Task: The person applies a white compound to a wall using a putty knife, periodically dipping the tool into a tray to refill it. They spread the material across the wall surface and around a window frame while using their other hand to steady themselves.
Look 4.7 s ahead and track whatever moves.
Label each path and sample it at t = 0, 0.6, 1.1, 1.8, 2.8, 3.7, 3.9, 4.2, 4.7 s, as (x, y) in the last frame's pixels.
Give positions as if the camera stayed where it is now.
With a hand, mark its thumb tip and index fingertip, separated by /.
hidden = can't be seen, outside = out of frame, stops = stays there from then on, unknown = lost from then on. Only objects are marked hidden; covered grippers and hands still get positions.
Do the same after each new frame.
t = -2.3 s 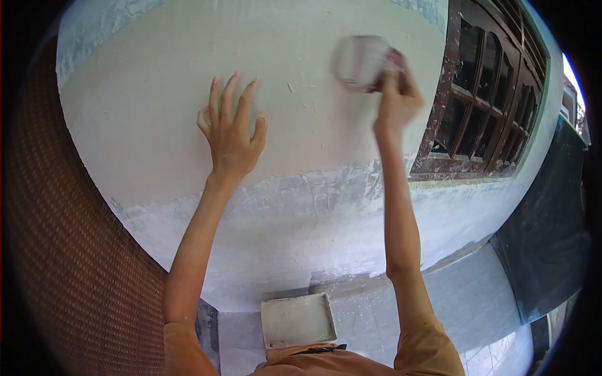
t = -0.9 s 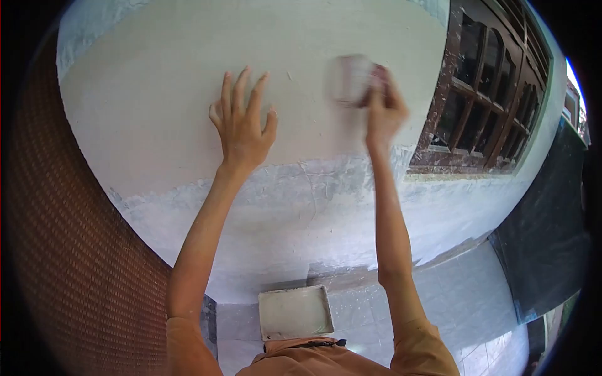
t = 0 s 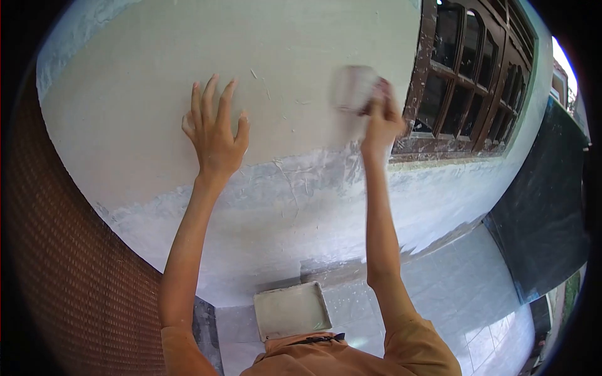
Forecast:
red putty scraper coated in white compound: (358, 90) (384, 76) (316, 59) (348, 72) (314, 62) (302, 49) (360, 64) (315, 70) (336, 81)
left hand: (240, 116)/(235, 82) (229, 104)/(221, 72) (214, 109)/(202, 76) (212, 118)/(203, 86) (217, 113)/(206, 79) (219, 112)/(210, 77) (215, 121)/(206, 86) (230, 109)/(223, 73) (243, 112)/(241, 77)
right hand: (373, 95)/(379, 84) (405, 82)/(413, 73) (340, 58)/(344, 45) (368, 73)/(376, 59) (337, 63)/(344, 49) (326, 49)/(334, 35) (378, 69)/(387, 60) (339, 72)/(345, 58) (354, 85)/(361, 75)

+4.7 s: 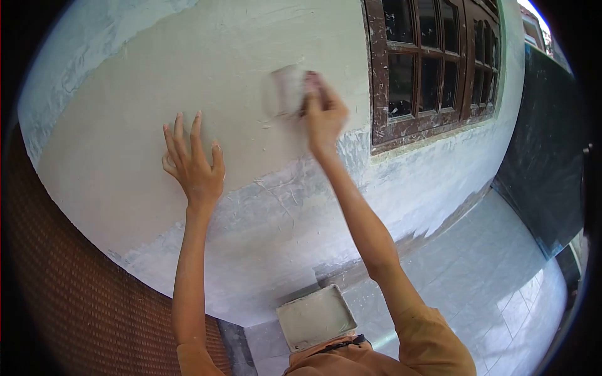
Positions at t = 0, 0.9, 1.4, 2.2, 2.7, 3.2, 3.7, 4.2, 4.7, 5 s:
red putty scraper coated in white compound: (293, 91) (279, 77) (242, 94) (323, 94) (335, 115) (316, 306) (308, 338) (304, 341) (303, 343) (311, 335)
left hand: (211, 144)/(199, 114) (220, 134)/(204, 107) (191, 147)/(173, 122) (208, 157)/(190, 133) (214, 178)/(191, 154) (257, 327)/(249, 324) (290, 352)/(295, 353) (289, 353)/(296, 352) stops
right hand: (310, 90)/(316, 77) (300, 72)/(305, 58) (258, 85)/(258, 72) (341, 92)/(346, 80) (353, 116)/(359, 106) (321, 303)/(323, 297) (312, 335)/(308, 332) (307, 337)/(302, 336) (305, 339)/(300, 338) (309, 328)/(306, 325)

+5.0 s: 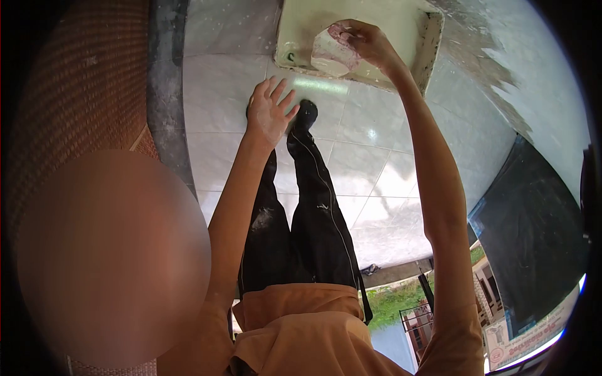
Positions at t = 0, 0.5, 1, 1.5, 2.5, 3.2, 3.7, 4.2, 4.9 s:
red putty scraper coated in white compound: (336, 51) (449, 12) hidden hidden hidden hidden hidden hidden hidden
left hand: (267, 78)/(276, 77) outside unknown
right hand: (343, 36)/(338, 25) (468, 35)/(463, 11) unknown

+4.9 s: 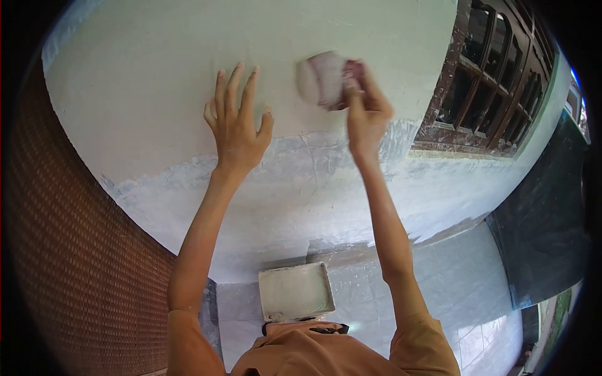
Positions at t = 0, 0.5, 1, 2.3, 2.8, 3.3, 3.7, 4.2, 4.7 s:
red putty scraper coated in white compound: (328, 81) (351, 96) (397, 93) (399, 67) (341, 53) (338, 77) (338, 86) (386, 100) (400, 102)
right hand: (350, 86)/(360, 67) (369, 101)/(380, 86) (411, 101)/(422, 90) (418, 75)/(429, 63) (367, 60)/(377, 44) (358, 81)/(368, 66) (358, 91)/(366, 76) (400, 109)/(410, 96) (416, 112)/(423, 101)

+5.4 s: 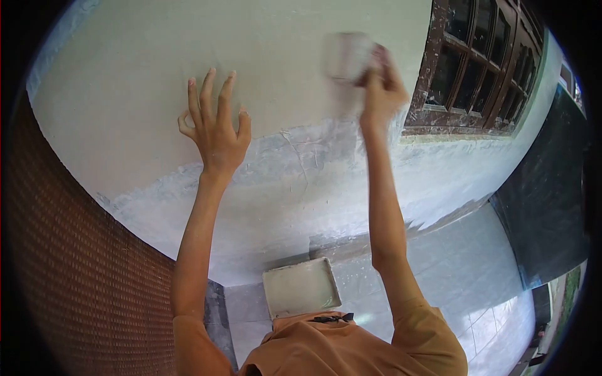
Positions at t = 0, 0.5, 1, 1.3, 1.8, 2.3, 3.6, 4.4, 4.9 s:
red putty scraper coated in white compound: (353, 59) (376, 54) (403, 67) (324, 72) (343, 69) (382, 83) (309, 236) (282, 311) (284, 312)
left hand: (240, 109)/(233, 74) (228, 106)/(212, 72) (222, 116)/(207, 83) (244, 113)/(231, 77) (231, 110)/(217, 75) (235, 117)/(222, 81) (240, 265)/(228, 250) (270, 319)/(274, 321) (270, 319)/(274, 322)
right hand: (374, 64)/(385, 51) (394, 63)/(402, 49) (418, 73)/(430, 63) (343, 77)/(353, 58) (362, 75)/(371, 60) (394, 91)/(407, 78) (321, 239)/(325, 229) (287, 309)/(282, 307) (289, 310)/(284, 308)

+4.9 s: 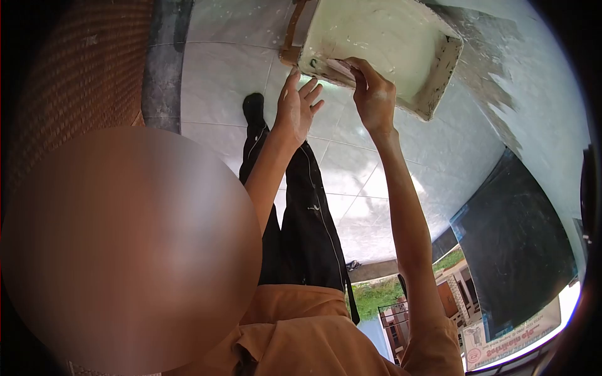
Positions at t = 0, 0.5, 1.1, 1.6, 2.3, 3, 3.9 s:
red putty scraper coated in white compound: (344, 70) (340, 69) (388, 46) hidden hidden hidden hidden
left hand: (301, 69)/(294, 71) (302, 69)/(296, 69) (275, 32)/(252, 22) unknown
right hand: (358, 72)/(350, 60) (353, 69)/(343, 59) (419, 47)/(407, 26) unknown

